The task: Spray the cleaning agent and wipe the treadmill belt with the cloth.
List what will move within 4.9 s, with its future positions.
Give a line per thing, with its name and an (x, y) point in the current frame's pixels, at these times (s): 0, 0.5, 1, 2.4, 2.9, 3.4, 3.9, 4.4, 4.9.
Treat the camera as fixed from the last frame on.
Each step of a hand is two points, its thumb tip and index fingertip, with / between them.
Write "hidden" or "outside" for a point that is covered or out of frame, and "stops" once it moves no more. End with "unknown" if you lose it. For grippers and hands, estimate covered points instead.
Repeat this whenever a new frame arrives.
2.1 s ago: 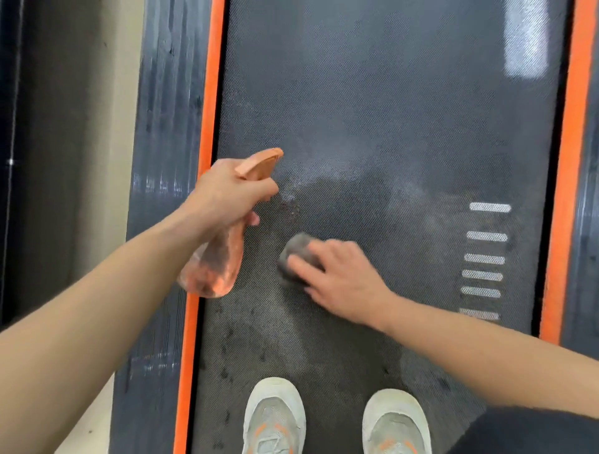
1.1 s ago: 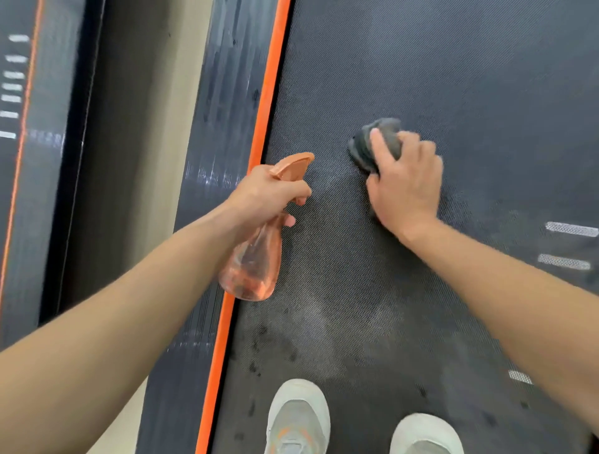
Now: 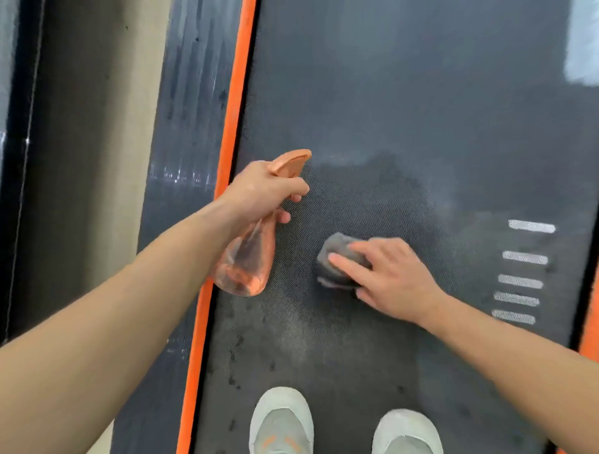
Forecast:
orange translucent spray bottle: (257, 230) (364, 245) (422, 240) (367, 252) (361, 246) (319, 230) (331, 239) (376, 267) (429, 263)
dark grey cloth: (343, 262) (422, 324) (471, 342) (472, 324) (474, 300) (408, 229) (449, 240) (517, 256) (462, 322)
left hand: (305, 189)/(310, 173) (437, 258)/(456, 240) (492, 251)/(479, 243) (422, 252)/(412, 249) (426, 242)/(410, 237) (391, 209)/(380, 204) (406, 226)/(394, 213) (448, 268)/(434, 260) (509, 268)/(488, 253)
right hand: (362, 277)/(338, 250) (429, 347)/(419, 314) (464, 358)/(479, 329) (463, 340)/(485, 313) (464, 312)/(488, 287) (404, 256)/(408, 224) (443, 262)/(456, 230) (506, 279)/(529, 250) (475, 338)/(462, 310)

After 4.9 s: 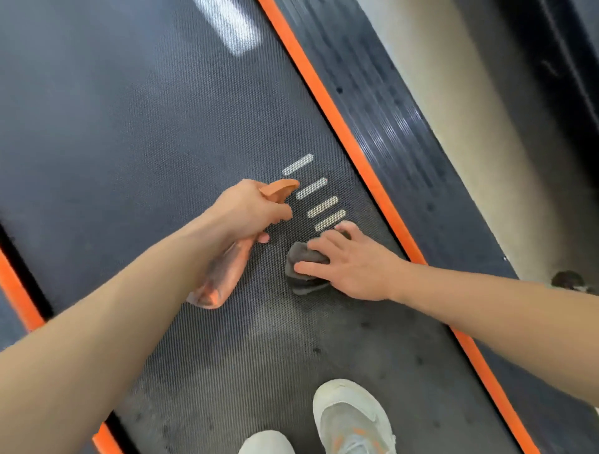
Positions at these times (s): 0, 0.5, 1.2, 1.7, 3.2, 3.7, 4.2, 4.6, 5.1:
orange translucent spray bottle: (236, 249) (241, 244) (250, 274) (295, 347) (301, 385) (301, 398) (313, 384) (341, 405) (346, 450)
dark grey cloth: (309, 267) (324, 236) (327, 235) (355, 280) (346, 282) (356, 315) (361, 290) (352, 275) (366, 319)
left hand: (286, 210)/(276, 207) (290, 219)/(280, 221) (304, 236)/(296, 230) (336, 297)/(324, 303) (323, 316)/(315, 329) (316, 332)/(309, 343) (331, 318)/(321, 333) (350, 339)/(346, 352) (339, 386)/(336, 400)
right hand: (327, 270)/(302, 259) (333, 251)/(322, 223) (337, 253)/(328, 222) (354, 302)/(355, 272) (349, 291)/(344, 266) (375, 322)/(353, 308) (376, 304)/(364, 279) (368, 289)/(353, 264) (383, 333)/(363, 310)

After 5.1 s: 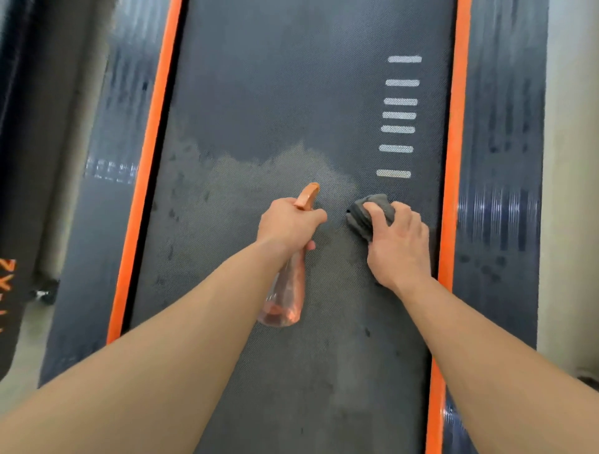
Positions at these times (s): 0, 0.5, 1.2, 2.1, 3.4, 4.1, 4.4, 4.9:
orange translucent spray bottle: (290, 262) (264, 250) (205, 233) (213, 252) (201, 284) (178, 262) (150, 249) (144, 264)
dark grey cloth: (371, 217) (375, 239) (277, 153) (365, 173) (334, 187) (314, 172) (224, 254) (199, 273)
left hand: (319, 216)/(310, 219) (296, 205)/(287, 212) (231, 184)/(227, 189) (250, 209)/(248, 212) (235, 238)/(230, 245) (206, 219)/(200, 222) (178, 203)/(179, 200) (171, 218)/(166, 223)
right hand: (376, 241)/(374, 205) (363, 252)/(385, 229) (271, 163)/(280, 143) (358, 189)/(369, 160) (331, 196)/(346, 167) (304, 187)/(319, 165) (236, 267)/(219, 247) (212, 290)/(192, 269)

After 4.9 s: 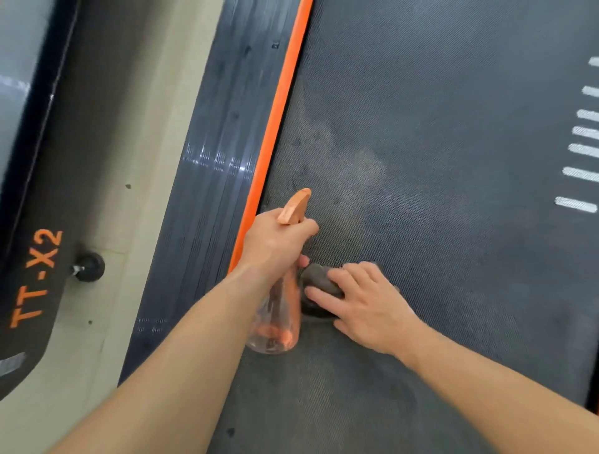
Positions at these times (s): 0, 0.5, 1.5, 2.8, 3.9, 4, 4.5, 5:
orange translucent spray bottle: (281, 279) (286, 237) (280, 214) (232, 245) (251, 327) (253, 331) (225, 353) (197, 328)
dark grey cloth: (322, 289) (379, 232) (370, 206) (306, 111) (362, 259) (361, 255) (292, 187) (288, 169)
left hand: (316, 225)/(311, 231) (310, 175)/(309, 176) (309, 155)/(303, 162) (259, 189)/(257, 179) (273, 259)/(267, 272) (276, 265)/(270, 276) (249, 280)/(241, 293) (223, 256)/(222, 258)
right hand: (338, 312)/(315, 283) (388, 256)/(387, 219) (367, 227)/(374, 189) (307, 134)/(304, 106) (370, 281)/(362, 247) (370, 273)/(363, 241) (293, 203)/(291, 181) (292, 189)/(286, 163)

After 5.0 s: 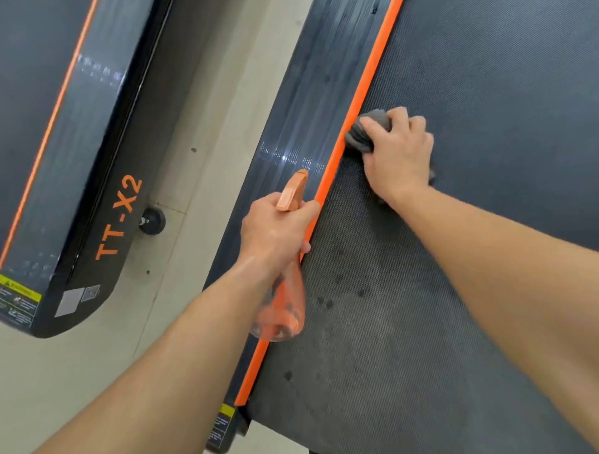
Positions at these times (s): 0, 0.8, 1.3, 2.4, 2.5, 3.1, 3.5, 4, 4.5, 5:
orange translucent spray bottle: (285, 266) (382, 306) (497, 361) (583, 388) (588, 384) outside (591, 300) (585, 314) (547, 359) (521, 438)
dark grey cloth: (371, 133) (431, 328) (575, 374) (568, 415) (576, 412) outside outside outside outside outside
left hand: (315, 202)/(312, 204) (427, 254)/(419, 257) (562, 328)/(554, 329) outside outside outside outside outside outside (596, 412)/(582, 414)
right hand: (372, 154)/(369, 128) (450, 347)/(424, 319) (564, 403)/(593, 361) (534, 432)/(593, 411) (541, 429)/outside outside outside outside outside outside/(561, 439)

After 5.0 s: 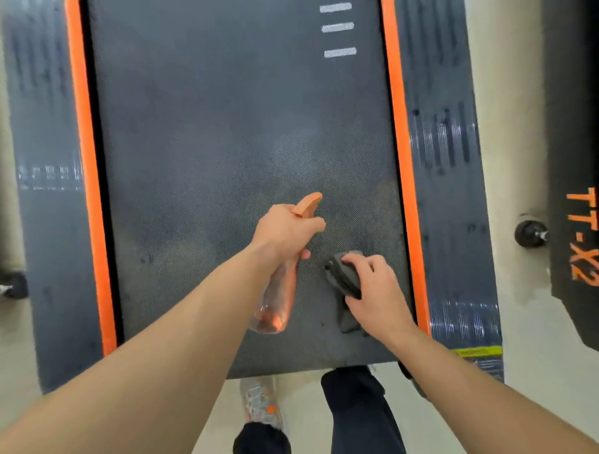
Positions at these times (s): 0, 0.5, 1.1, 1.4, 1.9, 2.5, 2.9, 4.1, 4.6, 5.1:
orange translucent spray bottle: (283, 270) (319, 291) (281, 318) (274, 308) (260, 278) (245, 267) (221, 276) (215, 325) (190, 322) (164, 310)
dark grey cloth: (346, 279) (383, 305) (375, 303) (377, 222) (325, 250) (317, 198) (274, 320) (339, 285) (287, 192) (246, 228)
left hand: (320, 224)/(313, 230) (361, 247)/(346, 253) (317, 267)/(308, 275) (310, 260)/(302, 264) (292, 233)/(287, 239) (277, 220)/(270, 225) (255, 226)/(248, 232) (237, 273)/(232, 282) (217, 271)/(209, 278) (187, 257)/(185, 260)
right hand: (350, 297)/(344, 260) (377, 301)/(400, 279) (375, 305)/(390, 275) (377, 233)/(390, 198) (339, 267)/(319, 245) (327, 215)/(310, 188) (285, 326)/(263, 314) (337, 296)/(340, 264) (283, 195)/(285, 167) (261, 245)/(238, 221)

